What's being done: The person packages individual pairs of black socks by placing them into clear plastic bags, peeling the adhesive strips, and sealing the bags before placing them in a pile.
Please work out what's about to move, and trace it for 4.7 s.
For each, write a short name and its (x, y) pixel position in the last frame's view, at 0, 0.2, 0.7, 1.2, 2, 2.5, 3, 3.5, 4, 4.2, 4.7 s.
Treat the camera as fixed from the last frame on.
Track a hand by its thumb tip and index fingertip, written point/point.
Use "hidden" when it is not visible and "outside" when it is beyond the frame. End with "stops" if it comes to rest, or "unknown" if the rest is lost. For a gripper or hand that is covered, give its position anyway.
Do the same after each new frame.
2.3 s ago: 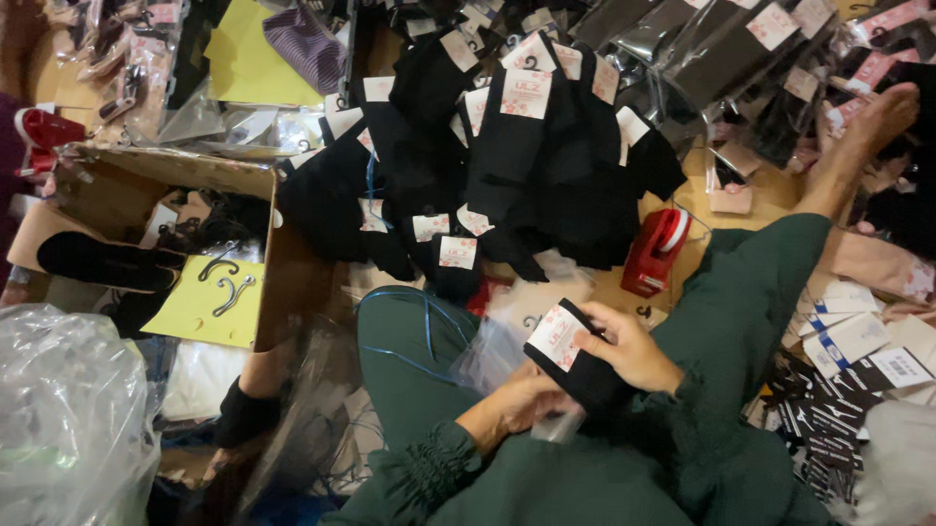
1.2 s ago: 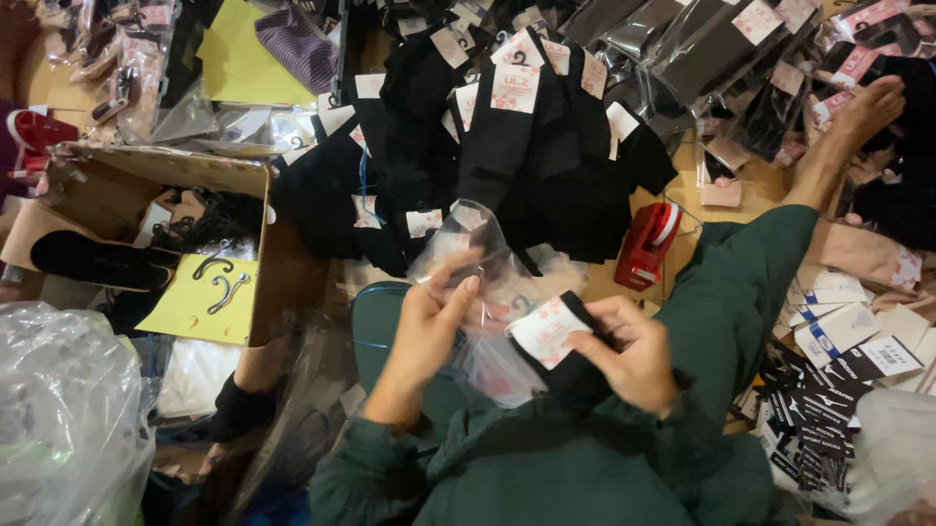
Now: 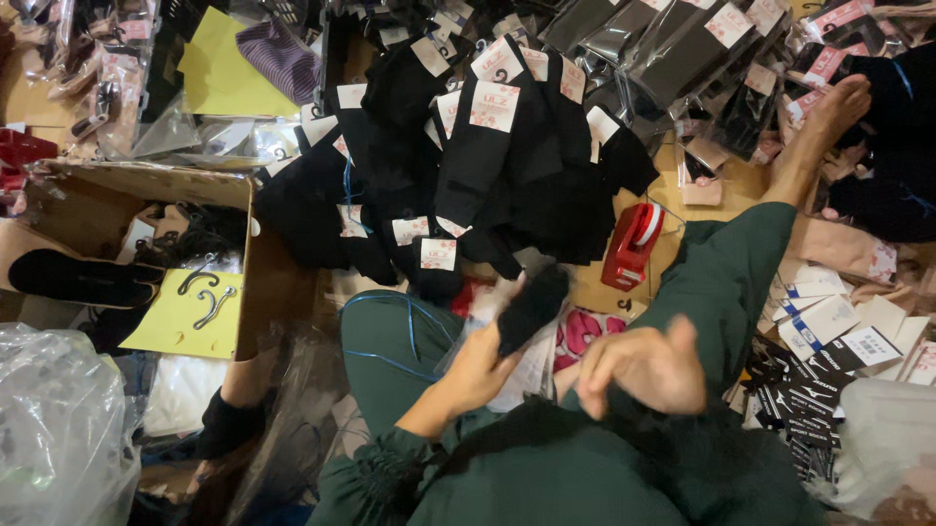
black sock pair with label: (529, 313) (532, 329) (543, 300) (533, 333) (548, 387) (552, 377) (517, 302) (553, 368) (533, 358) stops
clear plastic bag: (524, 358) (522, 360) (533, 310) (533, 339) (545, 393) (548, 385) (520, 328) (553, 360) (530, 352) stops
left hand: (522, 358)/(530, 289) (544, 366)/(528, 283) (564, 349)/(582, 310) (494, 307)/(545, 319) (563, 349)/(552, 323) (563, 362)/(553, 315) (530, 331)/(523, 334) (542, 318)/(550, 300) (488, 310)/(504, 306) (477, 307)/(491, 305) (486, 308)/(501, 307)
right hand: (644, 351)/(579, 378) (558, 358)/(544, 365) (579, 312)/(574, 322) (536, 426)/(541, 430) (551, 314)/(548, 314) (579, 303)/(579, 305) (549, 360)/(553, 308) (577, 309)/(571, 308) (587, 275)/(584, 267) (628, 267)/(641, 266) (609, 284)/(605, 287)

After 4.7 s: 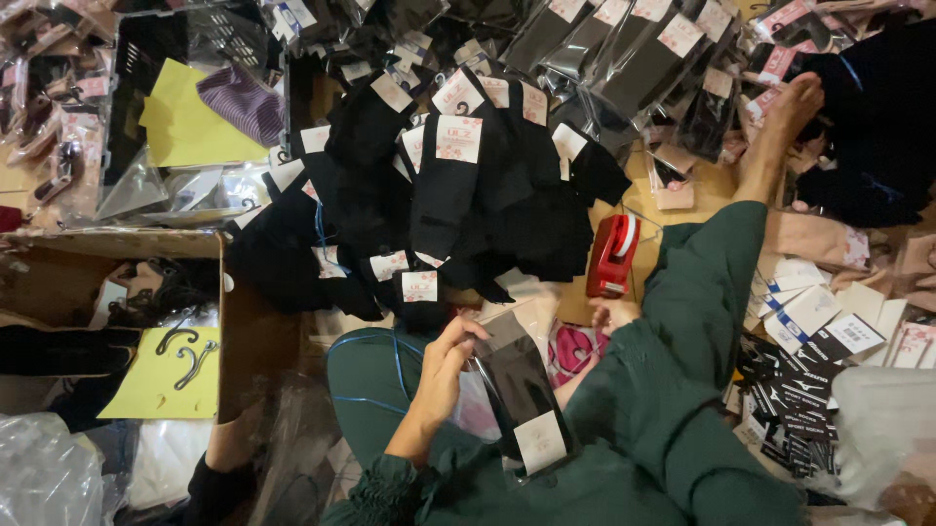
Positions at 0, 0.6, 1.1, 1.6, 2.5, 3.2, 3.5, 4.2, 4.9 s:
black sock pair with label: (522, 399) (531, 332) (543, 58) stops
clear plastic bag: (519, 392) (531, 332) (543, 58) stops
black sock pair with label: (446, 187) (446, 187) (446, 187) (529, 203) (539, 385) (535, 369) (558, 372) (524, 339) (530, 351)
clear plastic bag: hidden hidden (508, 365) (500, 358) (392, 315) (496, 281) (504, 293) (507, 384) (527, 353)
left hand: (471, 342)/(486, 339) (514, 355)/(496, 295) (479, 362)/(464, 344) (529, 364)/(519, 352) (409, 306)/(404, 303) (528, 359)/(525, 325) (530, 392)/(518, 354) (524, 391)/(507, 311) (557, 379)/(558, 330)
right hand: (596, 296)/(593, 300) (543, 317)/(562, 308) (479, 217)/(481, 186) (516, 191)/(527, 188) (537, 363)/(551, 362) (540, 339)/(548, 303) (558, 336)/(554, 322) (538, 390)/(523, 380) (558, 334)/(564, 351)

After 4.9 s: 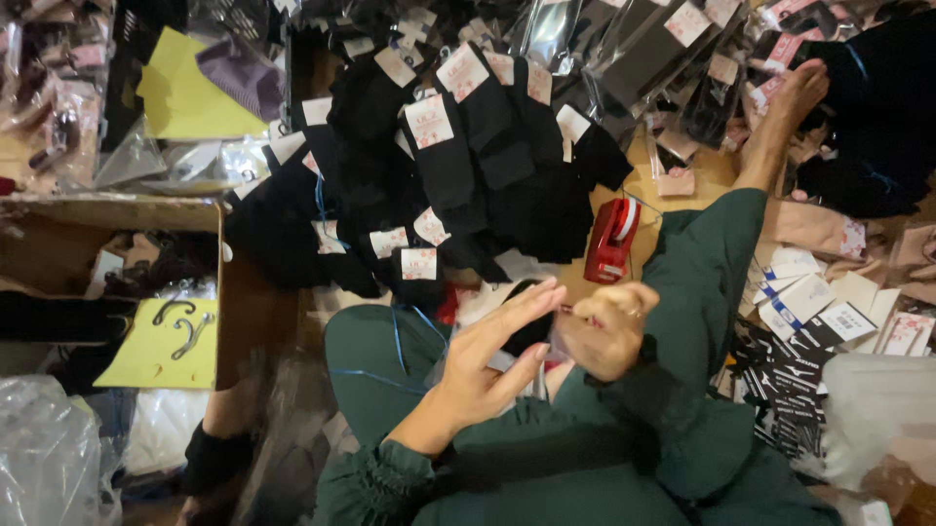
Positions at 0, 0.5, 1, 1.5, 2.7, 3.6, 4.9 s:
black sock pair with label: (526, 319) (521, 283) (491, 360) (516, 382) (542, 374) (534, 366) hidden
clear plastic bag: (524, 324) (520, 291) (490, 375) (514, 400) (538, 366) (529, 362) hidden
left hand: (553, 344)/(555, 295) (506, 324)/(564, 333) (471, 302)/(476, 297) (521, 341)/(508, 316) (500, 310)/(522, 303) (476, 310)/(490, 306) (476, 336)/(470, 322)
right hand: (554, 308)/(560, 325) (552, 272)/(545, 278) (510, 458)/(518, 458) (528, 328)/(533, 322) (557, 297)/(550, 293) (599, 286)/(599, 286) (444, 181)/(444, 150)

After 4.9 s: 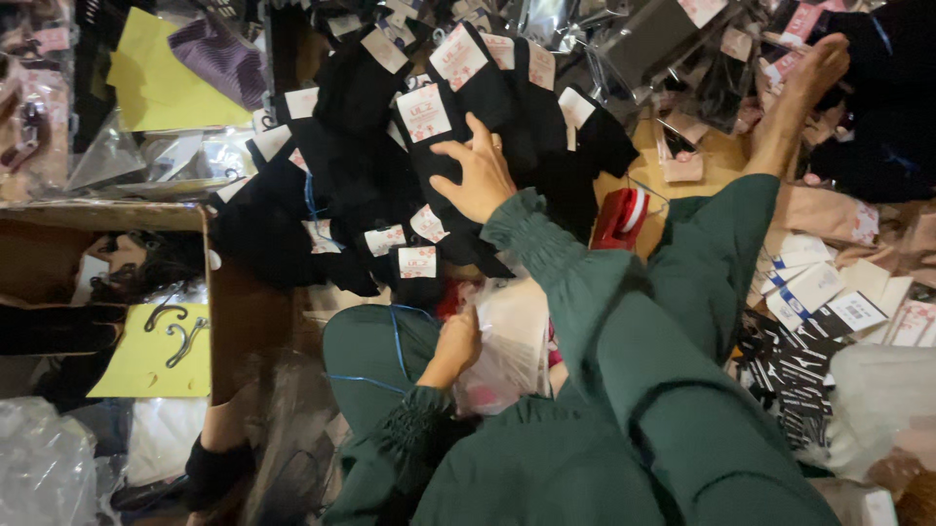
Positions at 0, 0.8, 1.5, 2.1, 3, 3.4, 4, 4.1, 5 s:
black sock pair with label: (440, 155) (566, 297) (528, 365) (485, 311) (527, 347) (498, 389) (515, 352) (490, 354) (519, 404)
clear plastic bag: (505, 343) (378, 313) (493, 269) (500, 382) (532, 366) (500, 424) (512, 389) (494, 397) (517, 400)
left hand: (474, 333)/(468, 319) (400, 283)/(405, 294) (525, 365)/(527, 338) (491, 364)/(496, 323) (519, 375)/(546, 363) (472, 307)/(471, 303) (525, 365)/(516, 349) (504, 342)/(506, 344) (469, 327)/(485, 322)
right hand: (438, 182)/(437, 148) (559, 296)/(569, 264) (520, 325)/(526, 281) (603, 354)/(543, 386) (547, 315)/(543, 320) (496, 479)/(494, 476) (554, 315)/(551, 296) (524, 393)/(508, 382) (561, 279)/(554, 276)

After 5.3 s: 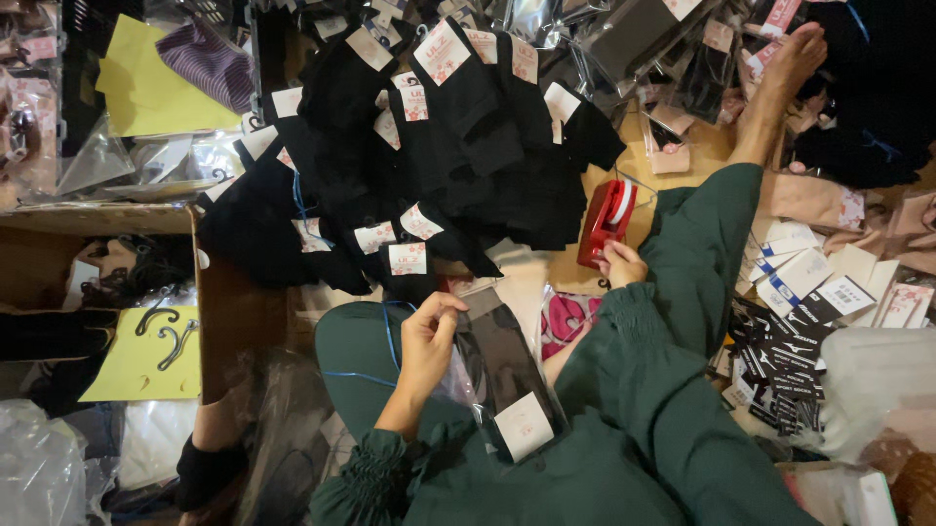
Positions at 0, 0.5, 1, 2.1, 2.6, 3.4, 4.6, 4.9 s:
black sock pair with label: (506, 383) (506, 384) (512, 392) (550, 38) stops
clear plastic bag: (503, 376) (503, 377) (509, 377) (550, 38) stops
black sock pair with label: (471, 101) (471, 101) (471, 101) (519, 95) (564, 273) (542, 367) (556, 345) (549, 379)
clear plastic bag: hidden hidden hidden (501, 337) (495, 339) (418, 310) (516, 270) (530, 385)
left hand: (451, 318)/(464, 312) (447, 317)/(467, 315) (483, 329)/(473, 286) (471, 320)/(467, 311) (473, 354)/(462, 337) (391, 315)/(400, 323) (523, 365)/(513, 330) (505, 392)/(533, 331)
right hand: (603, 245)/(610, 241) (570, 271)/(569, 271) (509, 319)/(533, 316) (513, 117)/(528, 114) (568, 258)/(558, 230) (549, 354)/(544, 319) (564, 322)/(556, 311) (575, 332)/(545, 343)

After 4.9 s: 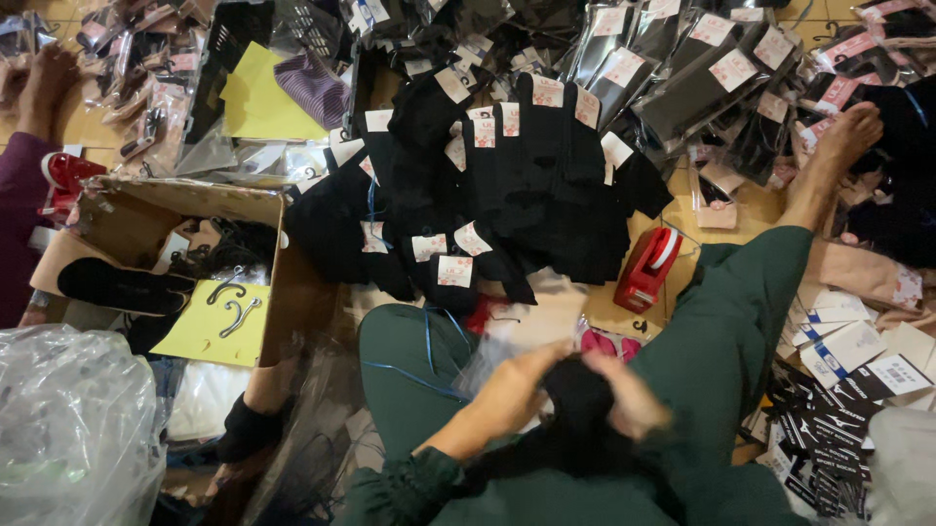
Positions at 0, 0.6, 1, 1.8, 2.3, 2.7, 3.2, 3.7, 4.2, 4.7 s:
black sock pair with label: (576, 397) (563, 335) (588, 289) (576, 370) (551, 375) (556, 373) (564, 371) (699, 109) (705, 93) (705, 93)
clear plastic bag: (556, 402) (557, 353) (582, 298) (574, 366) (547, 368) (552, 366) (561, 362) (697, 112) (705, 93) (705, 93)
black sock pair with label: (638, 181) (638, 181) (638, 181) (638, 181) (638, 181) (638, 181) (638, 181) (638, 181) (638, 170) (680, 162)
left hand: (533, 400)/(568, 343) (578, 359)/(574, 296) (539, 353)/(596, 366) (543, 328)/(565, 321) (498, 318)/(514, 318) (503, 322)/(520, 319) (534, 339)/(541, 321) (536, 327)/(525, 319) (508, 367)/(499, 346) (503, 327)/(500, 315)
right hand: (605, 361)/(574, 369) (572, 360)/(579, 369) (600, 330)/(598, 338) (593, 330)/(589, 324) (633, 287)/(640, 281) (638, 305)/(635, 304) (579, 320)/(584, 290) (709, 175)/(789, 132) (635, 160)/(646, 131) (656, 168)/(682, 149)

